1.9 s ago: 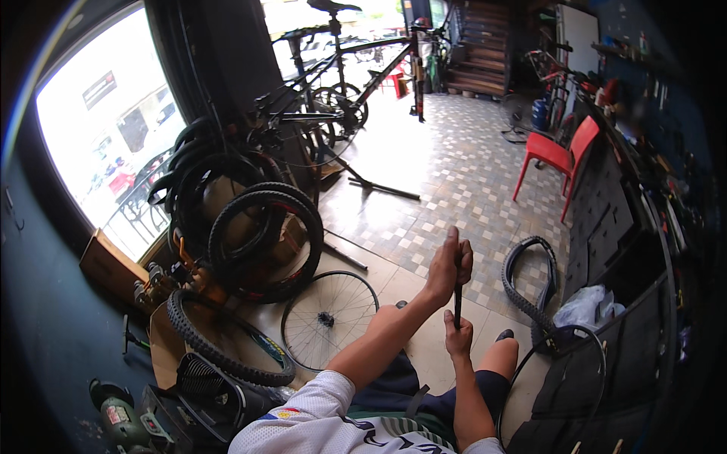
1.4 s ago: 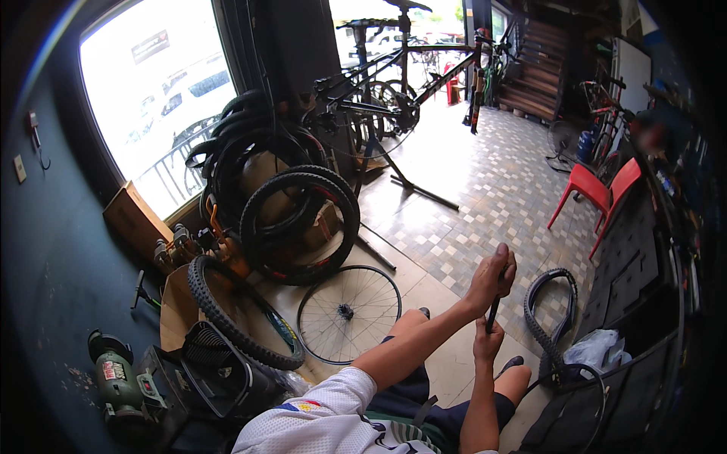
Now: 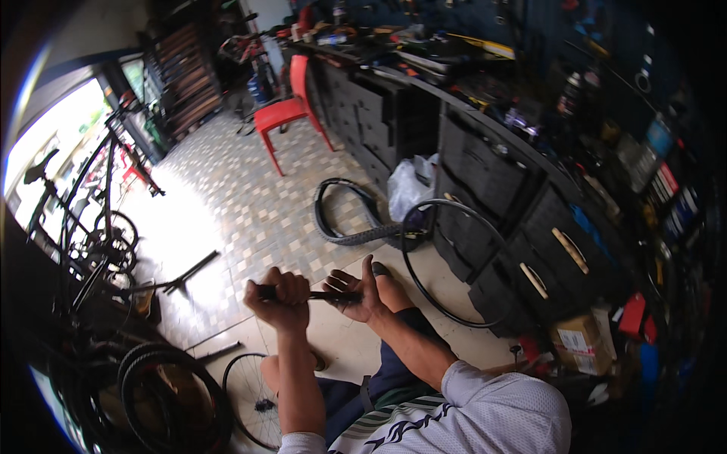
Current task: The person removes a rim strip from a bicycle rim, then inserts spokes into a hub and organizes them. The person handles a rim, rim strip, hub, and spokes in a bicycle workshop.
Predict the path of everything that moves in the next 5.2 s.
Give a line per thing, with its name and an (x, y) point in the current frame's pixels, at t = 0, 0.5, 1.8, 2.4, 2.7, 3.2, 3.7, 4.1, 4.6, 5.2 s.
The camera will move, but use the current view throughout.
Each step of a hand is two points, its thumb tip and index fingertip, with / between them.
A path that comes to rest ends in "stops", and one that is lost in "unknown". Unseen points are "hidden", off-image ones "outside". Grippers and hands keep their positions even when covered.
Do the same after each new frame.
bundle of black spokes: (312, 295) (370, 261) (598, 192) hidden hidden hidden hidden hidden hidden hidden
black bicycle hub: hidden hidden hidden (611, 160) (600, 168) (610, 143) (602, 123) (394, 256) (330, 279) (322, 293)
left hand: (246, 277)/(275, 296) (294, 214)/(324, 246) (388, 245)/(395, 251) (379, 252)/(385, 258) (296, 295)/(316, 279) outside outside (381, 252)/(393, 239) (342, 292)/(326, 259) (336, 296)/(308, 272)
right hand: (379, 256)/(336, 264) (400, 291)/(405, 277) (561, 173)/(568, 163) (605, 171)/(610, 164) (607, 187)/(610, 157) (614, 153)/(623, 140) (599, 138)/(606, 114) (404, 287)/(406, 252) (562, 156)/(572, 144) (578, 142)/(585, 132)

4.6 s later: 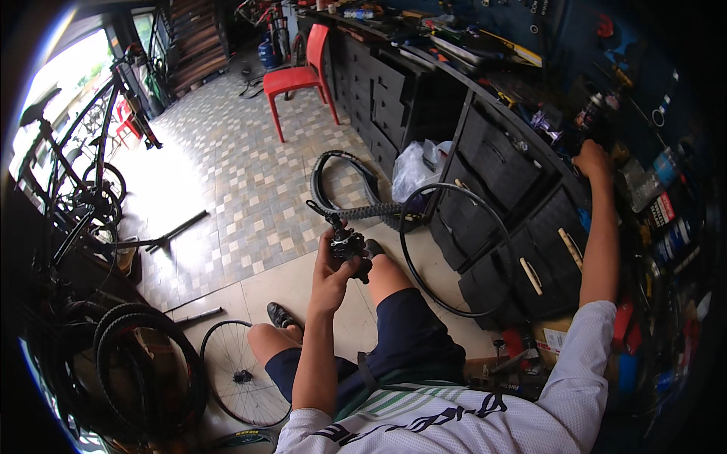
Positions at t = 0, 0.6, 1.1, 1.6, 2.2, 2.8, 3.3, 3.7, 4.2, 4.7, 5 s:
black bicycle hub: (348, 244) (340, 257) (335, 260) (326, 262) (338, 256) (307, 243) (286, 252) (286, 254) (279, 262) (316, 280) (334, 284)
thin black spoke: hidden hidden hidden hidden hidden (428, 262) (323, 276) (326, 284) (330, 311) (286, 235) (297, 224)
thin black spoke: hidden hidden hidden hidden hidden (434, 264) (333, 262) (340, 276) (315, 324) (317, 245) (295, 205)
left hand: (358, 258)/(342, 223) (352, 263)/(326, 233) (344, 268)/(318, 237) (336, 265)/(310, 241) (348, 268)/(327, 235) (309, 252)/(296, 233) (285, 259)/(274, 245) (285, 262)/(274, 246) (282, 270)/(274, 262) (329, 287)/(306, 282) (329, 297)/(331, 286)
right hand: (575, 160)/(586, 152) (590, 151)/(598, 143) (582, 162)/(590, 156) (577, 154)/(585, 161) (581, 163)/(590, 164) (427, 295)/(406, 262) (378, 311)/(354, 288) (378, 318)/(353, 293) (368, 343)/(343, 316) (317, 245)/(330, 235) (312, 254)/(325, 250)

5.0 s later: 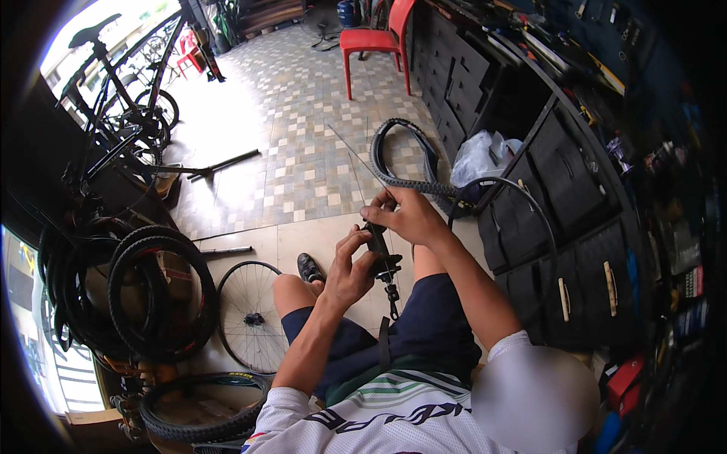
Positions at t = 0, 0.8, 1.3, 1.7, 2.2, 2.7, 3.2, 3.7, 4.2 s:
black bicycle hub: (379, 250) (370, 246) (378, 245) (369, 232) (370, 223) (370, 222) (375, 228) (377, 227) (368, 225)
thin black spoke: (357, 179) (380, 140) (340, 124) (326, 176) (304, 129) (301, 121) (311, 132) (313, 143) (301, 141)
thin black spoke: (359, 159) (391, 104) (359, 98) (414, 97) (412, 205) (405, 205) (402, 211) (387, 257) (400, 298)
left hand: (369, 262)/(376, 251) (346, 247)/(351, 231) (411, 277)/(382, 216) (377, 254)/(362, 204) (376, 243)/(360, 196) (382, 241)/(360, 190) (378, 247)/(366, 198) (383, 246)/(367, 199) (382, 252)/(358, 196)
right hand: (365, 214)/(378, 213) (378, 166)/(381, 167) (352, 169)/(358, 162) (426, 157)/(414, 146) (442, 198)/(432, 195) (432, 192)/(421, 193) (419, 196)/(411, 196) (399, 219)/(397, 205) (398, 267)/(392, 262)

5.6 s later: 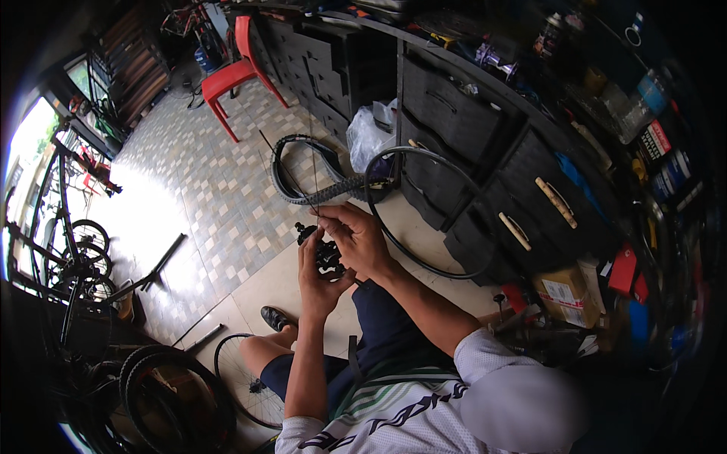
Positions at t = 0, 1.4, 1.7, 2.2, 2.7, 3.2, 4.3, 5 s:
black bicycle hub: (324, 254) (454, 257) (407, 264) (307, 291) (293, 277) (263, 273) (200, 246) (244, 322)
black bare bicycle rim: (432, 212) (367, 193) (263, 153) (126, 252) (169, 267) (176, 277) (176, 290) (181, 281)
thin black spoke: (289, 174) hidden hidden (309, 92) (293, 104) hidden (117, 142) (167, 279)
thin black spoke: (314, 165) hidden hidden (355, 57) (326, 71) hidden (134, 103) (176, 234)
left hand: (352, 267)/(320, 228) (347, 171)/(359, 161) (236, 111)/(232, 86) (34, 165)/(34, 151) (63, 212)/(62, 192) (90, 217)/(86, 196) (95, 253)/(97, 239) (95, 262)/(96, 252)
right hand: (322, 223)/(319, 211) (467, 245)/(460, 241) (437, 237)/(430, 228) (326, 224)/(316, 215) (312, 208)/(306, 198) (253, 193)/(249, 186) (163, 172)/(164, 168) (208, 291)/(213, 290)

